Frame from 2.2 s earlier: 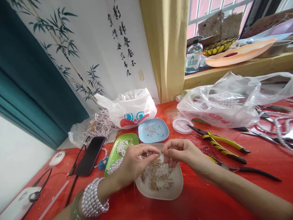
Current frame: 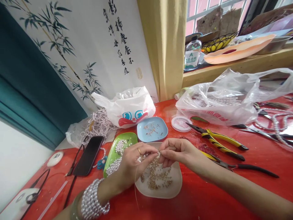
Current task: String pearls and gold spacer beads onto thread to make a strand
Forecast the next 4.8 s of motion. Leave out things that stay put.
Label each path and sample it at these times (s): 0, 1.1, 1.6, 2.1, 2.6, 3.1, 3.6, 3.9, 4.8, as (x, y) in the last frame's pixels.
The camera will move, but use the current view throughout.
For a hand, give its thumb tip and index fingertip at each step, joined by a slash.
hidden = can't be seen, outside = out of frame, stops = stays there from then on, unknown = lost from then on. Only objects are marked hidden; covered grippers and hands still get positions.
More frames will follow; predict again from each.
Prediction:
clear thread strung with beads: (158, 153) (158, 152) (158, 152) (156, 148) (152, 152) (152, 151) (152, 149) (152, 157) (179, 147)
left hand: (156, 154)/(158, 154) (155, 152)/(154, 151) (157, 154)/(156, 153) (155, 148)/(154, 148) (155, 151)/(155, 152) (156, 154)/(156, 151) (154, 137)/(160, 140) (155, 148)/(158, 150) (172, 152)/(171, 147)
right hand: (159, 152)/(161, 155) (160, 150)/(162, 154) (158, 152)/(161, 154) (169, 138)/(165, 141) (135, 195)/(130, 190) (141, 119)/(145, 124) (142, 96)/(146, 101) (169, 80)/(171, 82) (218, 74)/(224, 75)

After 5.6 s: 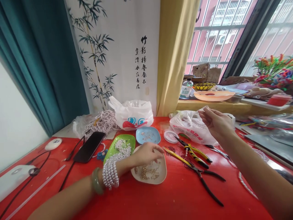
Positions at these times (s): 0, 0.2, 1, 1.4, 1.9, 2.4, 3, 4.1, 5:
clear thread strung with beads: (186, 153) (187, 152) (167, 138) (167, 134) (158, 141) (151, 150) (151, 151) (150, 149) (150, 148)
left hand: (162, 156)/(163, 155) (150, 148)/(151, 149) unknown
right hand: (204, 111)/(203, 110) (194, 115)/(193, 116) (168, 133)/(166, 137) (167, 129)/(166, 133) (157, 139)/(157, 145) (151, 149)/(153, 156) (152, 151)/(154, 157) (150, 148)/(150, 154) (150, 148)/(151, 155)

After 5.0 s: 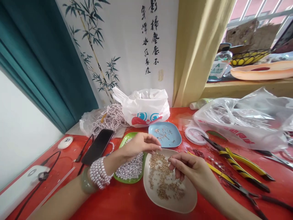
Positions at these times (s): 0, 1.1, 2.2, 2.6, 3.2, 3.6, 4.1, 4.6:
white pearl bead: (161, 149) (166, 153) (166, 156) (168, 158) (169, 160) (169, 159) stops
left hand: (161, 149)/(160, 146) (167, 156)/(165, 152) (167, 157)/(166, 154) (168, 159)/(166, 154) (170, 163)/(168, 158) (170, 162)/(167, 158) (166, 151)/(166, 149) (167, 155)/(166, 151)
right hand: (170, 159)/(171, 168) (170, 163)/(175, 176) (168, 164)/(170, 173) (169, 162)/(171, 172) (168, 162)/(165, 166) (169, 163)/(165, 165) (171, 160)/(169, 165) (172, 160)/(171, 167)

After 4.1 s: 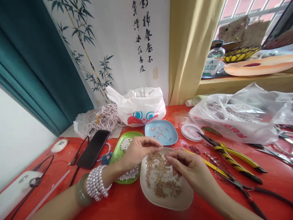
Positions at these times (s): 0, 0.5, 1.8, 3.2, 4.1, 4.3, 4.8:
left hand: (162, 149)/(162, 147) (163, 153)/(161, 150) (164, 156)/(164, 155) (156, 158)/(156, 162) (163, 152)/(163, 153) stops
right hand: (167, 158)/(166, 163) (168, 158)/(167, 165) (167, 159)/(163, 163) (168, 156)/(164, 155) (167, 162)/(168, 174) stops

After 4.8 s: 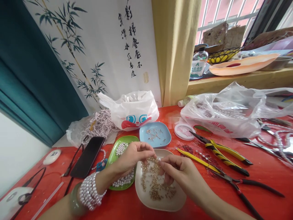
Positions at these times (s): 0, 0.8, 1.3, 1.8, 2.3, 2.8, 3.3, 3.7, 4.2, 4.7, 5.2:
left hand: (155, 154)/(155, 155) (156, 155)/(155, 155) (155, 154)/(154, 156) (155, 157)/(153, 156) (156, 158)/(153, 156) (135, 150)/(137, 152) (133, 151)/(135, 152) (152, 155)/(151, 153) (153, 153)/(153, 150) (154, 153)/(152, 151) (155, 155)/(153, 153)
right hand: (160, 162)/(161, 174) (160, 165)/(160, 174) (160, 165)/(160, 174) (159, 163)/(160, 174) (158, 163)/(158, 173) (158, 164)/(155, 169) (158, 161)/(157, 159) (159, 163)/(157, 166) (159, 162)/(159, 170) (159, 163)/(160, 171) (158, 162)/(161, 172)

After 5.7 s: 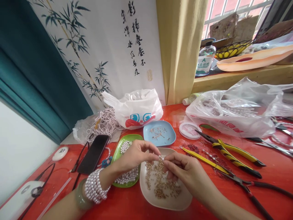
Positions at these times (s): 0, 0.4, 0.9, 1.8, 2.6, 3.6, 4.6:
clear thread strung with beads: (163, 159) (163, 160) (165, 157) (165, 154) (169, 151) (167, 152) (165, 161)
white pearl bead: (160, 157) (162, 157) (165, 155) (164, 152) (168, 149) (166, 150) hidden
left hand: (160, 160)/(160, 156) (160, 154)/(160, 155) (156, 147)/(159, 145) (157, 158)/(157, 162) (155, 157)/(155, 160) (158, 155)/(158, 155) (158, 150)/(157, 148)
right hand: (164, 161)/(164, 169) (163, 164)/(159, 161) (166, 161)/(162, 159) (166, 156)/(168, 157) (168, 153)/(168, 157) (167, 154)/(168, 158) (166, 165)/(166, 166)

